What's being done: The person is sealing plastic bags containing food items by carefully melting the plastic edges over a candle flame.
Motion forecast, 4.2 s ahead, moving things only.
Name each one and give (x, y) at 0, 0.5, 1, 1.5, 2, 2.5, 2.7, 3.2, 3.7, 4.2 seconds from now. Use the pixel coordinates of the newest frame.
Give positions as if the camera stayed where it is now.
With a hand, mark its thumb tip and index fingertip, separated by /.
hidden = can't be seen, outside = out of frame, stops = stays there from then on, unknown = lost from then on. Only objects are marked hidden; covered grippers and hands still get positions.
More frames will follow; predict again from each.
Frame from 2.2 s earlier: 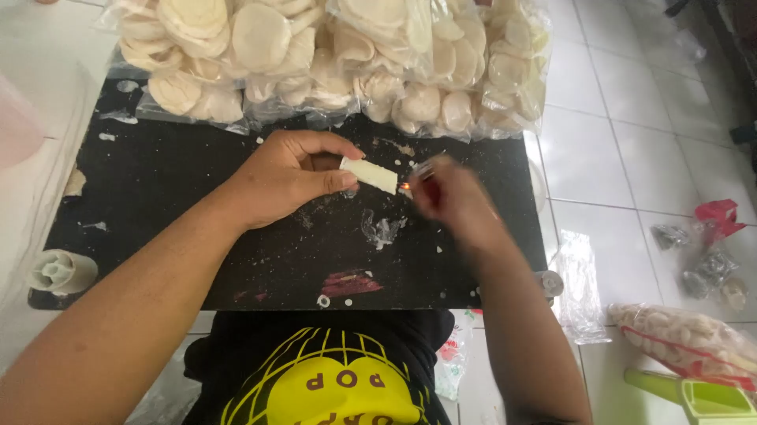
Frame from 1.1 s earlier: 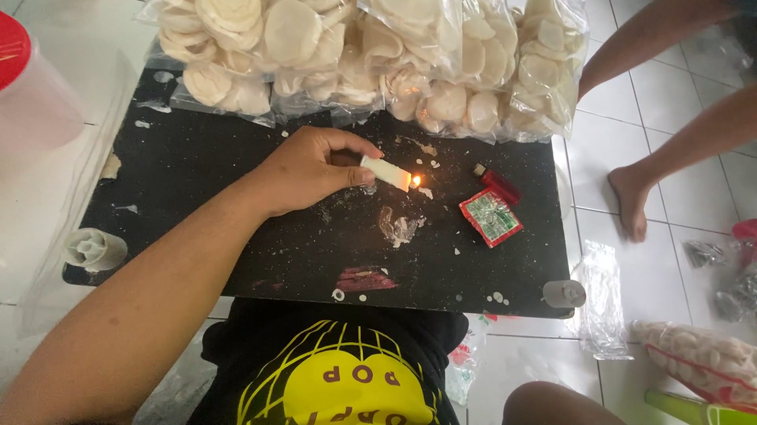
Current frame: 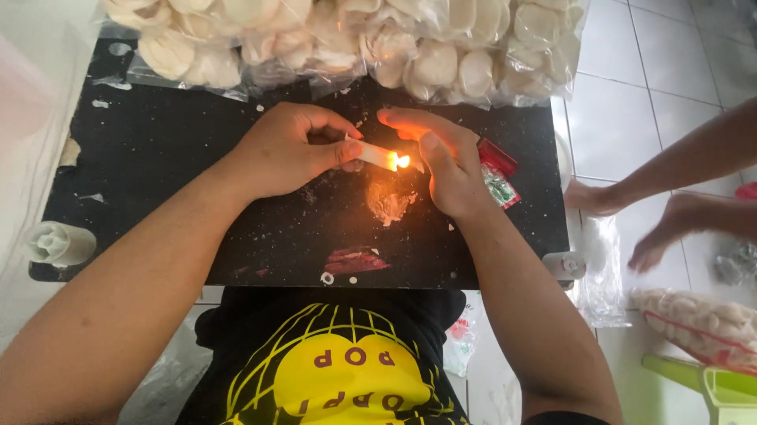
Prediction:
left hand: (354, 151)/(356, 143) (352, 144)/(354, 143) (355, 147)/(351, 152) (353, 149)/(350, 155) (353, 148)/(349, 157) (354, 148)/(349, 160) stops
right hand: (427, 134)/(390, 119) (425, 128)/(381, 119) (424, 126)/(377, 121) (427, 123)/(376, 119) (434, 123)/(378, 117) (441, 121)/(381, 113) (443, 119)/(381, 111) (470, 114)/(410, 102) (468, 118)/(433, 88) (484, 119)/(434, 88)

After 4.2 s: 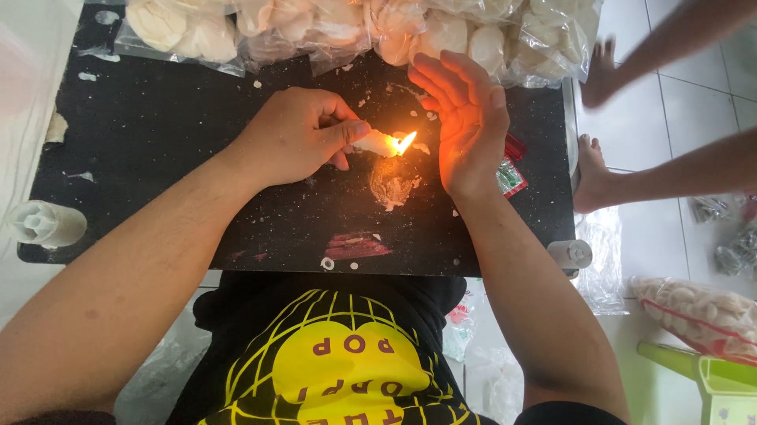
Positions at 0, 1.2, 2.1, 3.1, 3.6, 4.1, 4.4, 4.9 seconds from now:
right hand: (499, 93)/(445, 58) (519, 88)/(519, 66) (518, 87)/(516, 67) (522, 85)/(522, 65) stops

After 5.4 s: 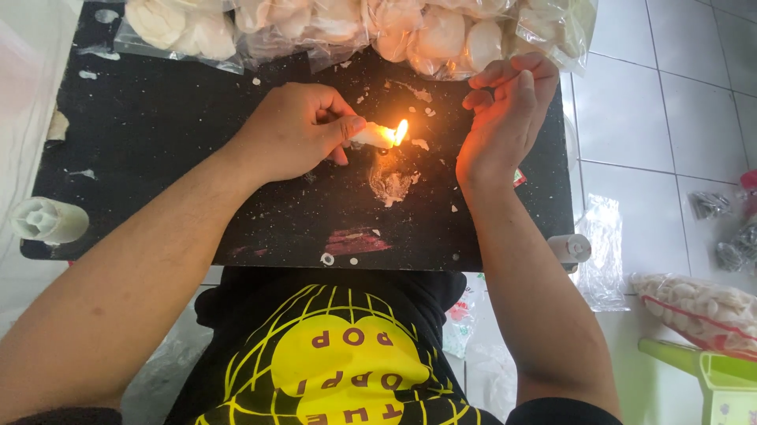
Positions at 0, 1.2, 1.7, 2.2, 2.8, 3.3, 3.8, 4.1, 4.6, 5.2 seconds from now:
short white candle: (373, 135) (377, 116) (391, 110) (382, 131) (382, 129) (384, 127) (393, 131) stops
clear bag of round crackers: hidden hidden hidden hidden hidden hidden outside outside outside (211, 253)
left hand: (352, 129)/(350, 134) (354, 117)/(355, 114) (360, 116)/(360, 105) (302, 80)/(313, 63) (304, 78)/(315, 64) (312, 79)/(324, 71) (308, 76)/(338, 72) (181, 142)/(204, 140) (156, 197)/(158, 180) (218, 300)/(216, 182)
right hand: (521, 81)/(520, 62) (493, 79)/(493, 67) (379, 129)/(383, 108) (376, 146)/(385, 129) (380, 146)/(390, 127) (367, 146)/(400, 145) (433, 150)/(430, 87) outside outside (288, 351)/(331, 263)

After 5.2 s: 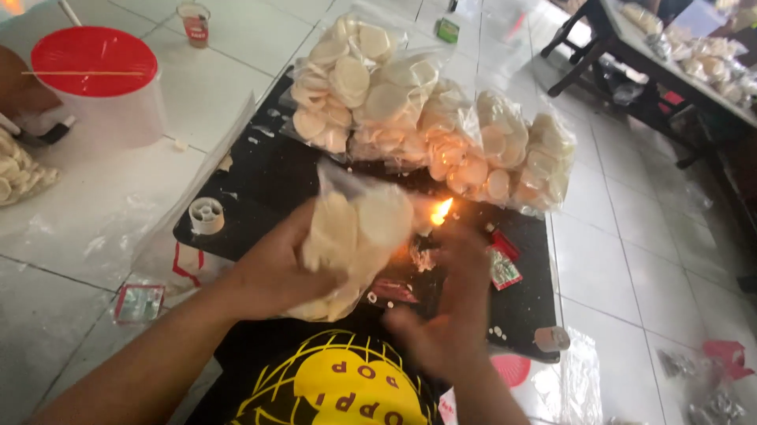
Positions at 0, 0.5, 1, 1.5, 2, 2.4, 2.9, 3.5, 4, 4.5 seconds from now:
clear bag of round crackers: (349, 246) (356, 277) (363, 296) (330, 288) (358, 302) (396, 320) (413, 340) (413, 349) (422, 359) (405, 336)
left hand: (332, 282)/(349, 214) (324, 323)/(343, 246) (346, 277)/(360, 274) (297, 258)/(312, 265) (330, 278)/(342, 279) (381, 304)/(393, 294) (432, 347)/(426, 329) (407, 348)/(418, 333) (417, 346)/(414, 341) (407, 313)/(398, 323)
right hand: (386, 308)/(434, 250) (402, 277)/(406, 261) (397, 305)/(408, 280) (443, 396)/(447, 404) (415, 371)/(420, 378) (472, 326)/(456, 351) (419, 331)/(455, 347) (422, 333)/(469, 354) (418, 342)/(464, 352) (443, 312)/(463, 321)

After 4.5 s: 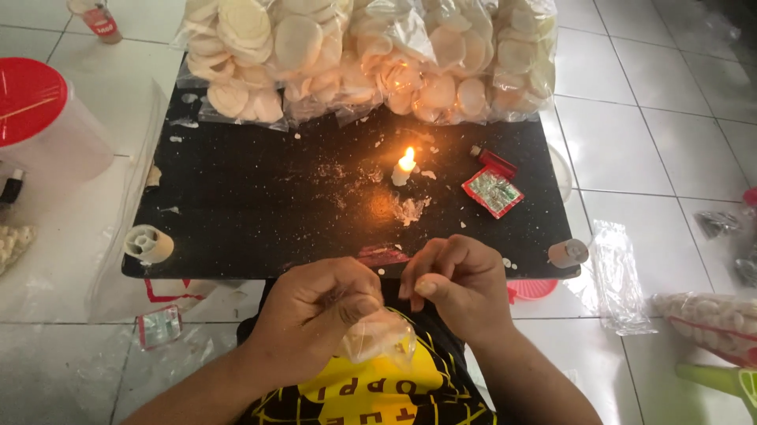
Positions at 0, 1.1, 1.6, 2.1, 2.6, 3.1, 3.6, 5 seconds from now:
clear bag of round crackers: (373, 334) (364, 338) (355, 339) (352, 348) (344, 347) (336, 350) (347, 328) (325, 308)
left hand: (375, 302)/(373, 312) (372, 302)/(381, 292) (364, 299)/(375, 292) (375, 307)/(383, 310) (365, 297)/(373, 295) (351, 293)/(360, 296) (354, 285)/(363, 279) (311, 269)/(307, 248)
right hand: (421, 285)/(449, 286) (387, 284)/(416, 278) (386, 292)/(400, 285) (394, 300)/(422, 283) (386, 277)/(417, 283) (389, 248)/(416, 268) (389, 395)/(420, 394) (458, 331)/(476, 337)

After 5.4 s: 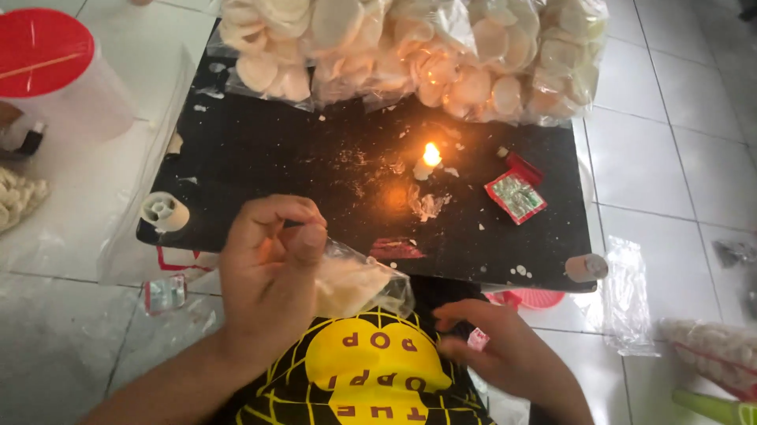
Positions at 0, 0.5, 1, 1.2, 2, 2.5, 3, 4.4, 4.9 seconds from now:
clear bag of round crackers: (351, 283) (378, 293) (387, 295) (386, 298) (378, 290) (384, 292) (376, 301) (390, 312) (396, 317)
left hand: (324, 239)/(309, 214) (362, 327)/(316, 187) (362, 280)/(373, 249) (366, 285)/(383, 274) (361, 278)/(386, 265) (369, 290)/(390, 274) (349, 272)/(361, 265) (343, 305)/(363, 281) (344, 306)/(353, 315)
right hand: (446, 349)/(439, 319) (410, 315)/(422, 305) (430, 320)/(441, 308) (434, 318)/(441, 313) (414, 326)/(422, 295) (426, 303)/(439, 299) (424, 337)/(444, 332) (424, 324)/(422, 312) (448, 333)/(441, 334)

